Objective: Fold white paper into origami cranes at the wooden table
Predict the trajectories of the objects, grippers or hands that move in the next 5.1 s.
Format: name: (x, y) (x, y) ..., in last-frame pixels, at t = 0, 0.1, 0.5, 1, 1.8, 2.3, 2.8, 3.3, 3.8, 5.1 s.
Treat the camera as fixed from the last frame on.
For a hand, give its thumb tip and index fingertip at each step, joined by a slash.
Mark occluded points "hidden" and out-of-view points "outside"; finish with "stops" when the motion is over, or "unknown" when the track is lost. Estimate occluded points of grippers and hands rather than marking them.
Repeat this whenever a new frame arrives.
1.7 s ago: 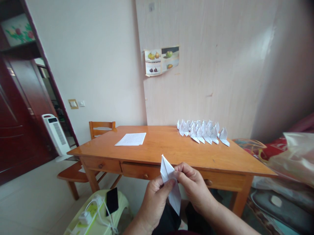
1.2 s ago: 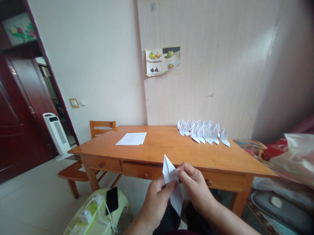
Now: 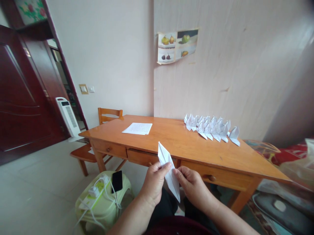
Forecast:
partly folded white paper crane: (169, 172) (167, 170) (161, 165) (170, 169) (167, 167) (169, 172) (173, 171) (172, 167) (172, 166) (171, 164)
left hand: (171, 164)/(173, 163) (170, 164)/(171, 162) (164, 158)/(164, 157) (172, 162)/(174, 162) (168, 159)/(169, 162) (171, 164)/(173, 165) (168, 162)/(170, 170) (170, 164)/(173, 164) (171, 164)/(173, 163) (171, 165)/(171, 166)
right hand: (174, 170)/(177, 181) (173, 172)/(176, 183) (171, 177)/(174, 188) (169, 175)/(168, 180) (166, 184)/(170, 189) (174, 167)/(175, 176) (178, 165)/(177, 174) (178, 164)/(178, 169) (179, 165)/(180, 167) (176, 168)/(179, 171)

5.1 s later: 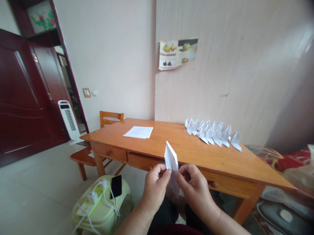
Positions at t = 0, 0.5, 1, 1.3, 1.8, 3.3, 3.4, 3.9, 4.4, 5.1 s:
partly folded white paper crane: (173, 168) (172, 166) (173, 167) (175, 166) (177, 167) (176, 175) (176, 175) (173, 176) (173, 174) (172, 178)
left hand: (172, 169)/(173, 171) (171, 170)/(172, 170) (171, 171)/(169, 173) (172, 172)/(174, 171) (174, 174)/(176, 172) (170, 170)/(172, 171) (172, 173)/(171, 172) (168, 178)/(170, 179) (176, 186)/(172, 178) (169, 175)/(167, 178)

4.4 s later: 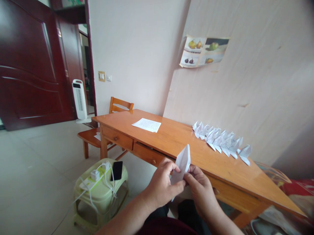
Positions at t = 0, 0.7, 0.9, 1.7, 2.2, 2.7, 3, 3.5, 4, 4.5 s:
partly folded white paper crane: (181, 170) (180, 174) (179, 174) (175, 175) (176, 176) (170, 171) (168, 173) (167, 169) stops
left hand: (183, 182)/(181, 174) (177, 170)/(174, 172) (175, 169)/(173, 166) (176, 169)/(175, 170) (179, 169)/(179, 168) (173, 166)/(173, 167) (172, 166)/(171, 169) (168, 165)/(167, 165) stops
right hand: (184, 172)/(185, 175) (183, 171)/(184, 174) (184, 170)/(184, 173) (181, 171)/(178, 177) (182, 170)/(180, 178) (171, 178)/(169, 186) (168, 180)/(166, 187) (166, 181)/(165, 189) (167, 181)/(166, 192) (174, 176)/(171, 182)

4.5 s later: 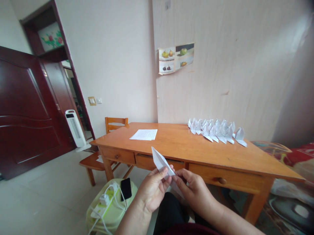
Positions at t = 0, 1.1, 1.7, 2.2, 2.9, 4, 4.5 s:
partly folded white paper crane: (168, 171) (176, 177) (182, 181) (182, 180) (180, 179) (192, 165) (180, 175)
left hand: (167, 169)/(168, 166) (182, 179)/(185, 183) (184, 182)/(189, 191) (184, 182)/(187, 192) (184, 182)/(186, 181) (187, 199)/(189, 202) (186, 177)/(189, 181)
right hand: (175, 177)/(174, 183) (176, 176)/(175, 181) (180, 170)/(178, 176) (187, 159)/(180, 163) (182, 165)/(184, 176) (190, 155)/(190, 159) (180, 164)/(181, 174)

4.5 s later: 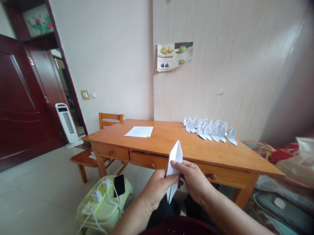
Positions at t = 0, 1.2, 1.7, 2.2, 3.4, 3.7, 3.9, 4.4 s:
partly folded white paper crane: (174, 171) (163, 163) (168, 163) (175, 177) (173, 182) (173, 182) (174, 182) (173, 185)
left hand: (180, 174)/(183, 177) (166, 166)/(166, 165) (163, 167)/(159, 173) (173, 179)/(175, 180) (174, 174)/(173, 181) (174, 172)/(174, 179) (175, 173)/(175, 178) (174, 174)/(175, 175)
right hand: (174, 161)/(175, 170) (166, 174)/(165, 171) (174, 172)/(180, 181) (180, 180)/(183, 187) (178, 167)/(178, 170) (181, 165)/(182, 170) (182, 164)/(184, 172) (182, 163)/(183, 169)

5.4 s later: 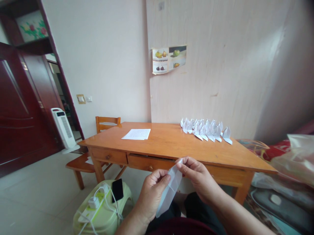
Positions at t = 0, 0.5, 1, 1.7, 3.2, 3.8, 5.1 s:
left hand: (171, 175)/(172, 177) (172, 177)/(172, 181) (172, 177)/(172, 179) (167, 174)/(167, 175) (167, 173)/(167, 174) (165, 173)/(164, 173) (168, 175)/(167, 177)
right hand: (179, 164)/(179, 168) (175, 168)/(177, 173) (180, 164)/(182, 172) (172, 172)/(174, 180) (170, 179)/(176, 188) (172, 177)/(172, 174) (169, 179)/(171, 185)

